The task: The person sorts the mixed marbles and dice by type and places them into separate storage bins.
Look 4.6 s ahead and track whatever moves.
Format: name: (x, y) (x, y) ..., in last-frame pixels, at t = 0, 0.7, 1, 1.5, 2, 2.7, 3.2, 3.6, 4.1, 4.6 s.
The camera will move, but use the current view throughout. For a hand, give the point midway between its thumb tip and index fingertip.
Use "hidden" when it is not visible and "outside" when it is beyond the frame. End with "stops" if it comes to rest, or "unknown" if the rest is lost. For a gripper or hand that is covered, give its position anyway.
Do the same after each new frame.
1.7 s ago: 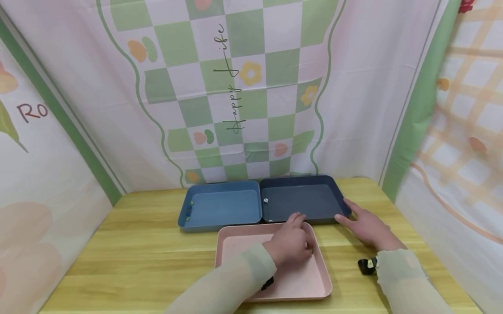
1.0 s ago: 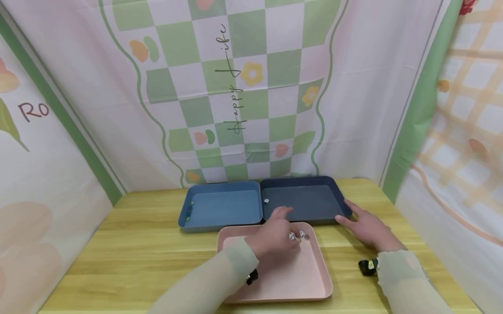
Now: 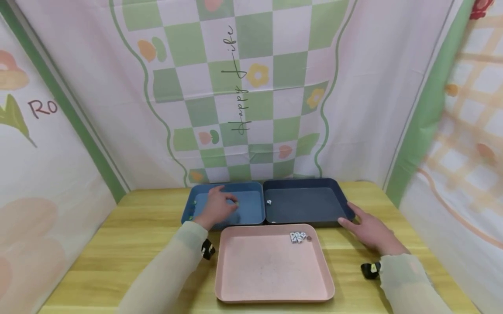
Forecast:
green glass marble: (237, 204) (209, 202) (207, 202) hidden hidden (194, 208) stops
left hand: (248, 204) (222, 201) (219, 201) (214, 196) (220, 193) (255, 208) (285, 223) (310, 236) (320, 241) (320, 244)

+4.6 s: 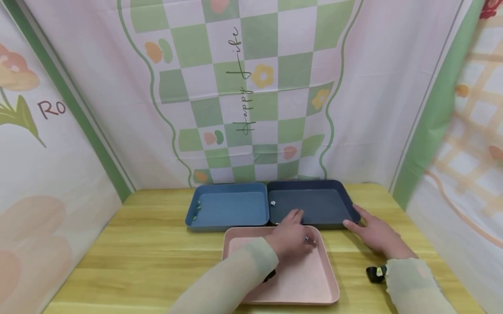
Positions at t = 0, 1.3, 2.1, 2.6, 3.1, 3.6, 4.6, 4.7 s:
brownish glass marble: (314, 242) (312, 244) (272, 214) (234, 201) (212, 200) (208, 204) (200, 210) (200, 210)
left hand: (325, 247) (324, 249) (282, 215) (245, 202) (223, 201) (214, 196) (268, 214) (279, 218)

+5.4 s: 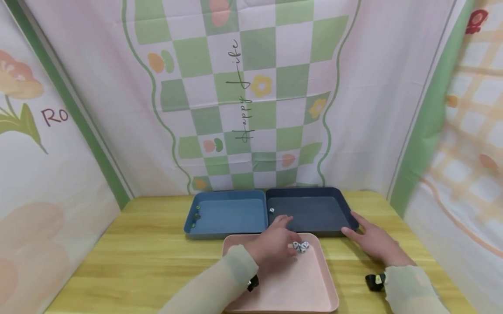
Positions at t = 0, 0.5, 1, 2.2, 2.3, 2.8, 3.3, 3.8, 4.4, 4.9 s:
small white die: (296, 249) (296, 249) (293, 252) (290, 253) (292, 252) (294, 240) (280, 213) (274, 206) (273, 206) (272, 229)
left hand: (310, 248) (306, 250) (305, 253) (303, 255) (304, 255) (306, 244) (293, 215) (287, 206) (285, 202) (282, 201)

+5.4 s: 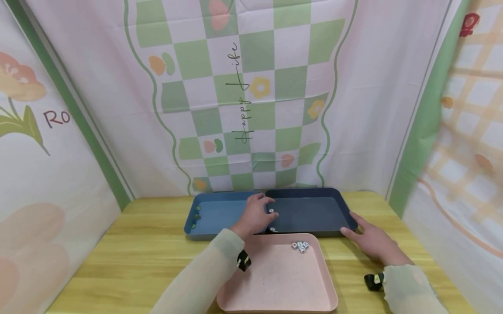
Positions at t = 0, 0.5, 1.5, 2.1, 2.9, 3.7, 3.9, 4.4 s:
small white die: (294, 245) (294, 245) (293, 246) (291, 251) (292, 244) (282, 215) (278, 206) (275, 210)
left hand: (286, 208) (301, 230) (302, 248) (302, 250) (302, 246) (294, 216) (290, 205) (286, 196)

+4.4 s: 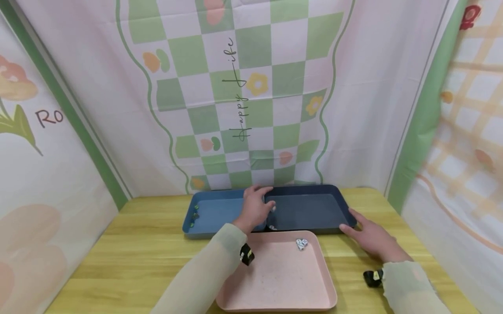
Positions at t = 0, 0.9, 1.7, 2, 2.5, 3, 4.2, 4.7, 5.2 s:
small white die: (273, 208) hidden (271, 222) stops
small white die: (301, 247) (301, 247) (301, 247) (300, 248) (297, 247) (296, 252) (297, 240) (290, 217) (280, 198)
left hand: (284, 194) (296, 212) (312, 247) (311, 248) (307, 249) (307, 255) (310, 243) (303, 219) (292, 198)

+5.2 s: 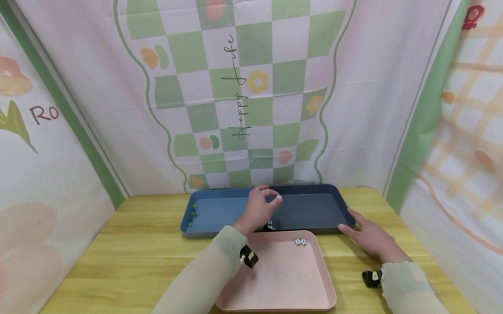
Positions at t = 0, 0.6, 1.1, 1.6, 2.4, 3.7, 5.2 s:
small white die: (280, 198) (275, 196) (268, 212) stops
left hand: (291, 198) (286, 195) (281, 192) (282, 195) (305, 222) (308, 244) (303, 249)

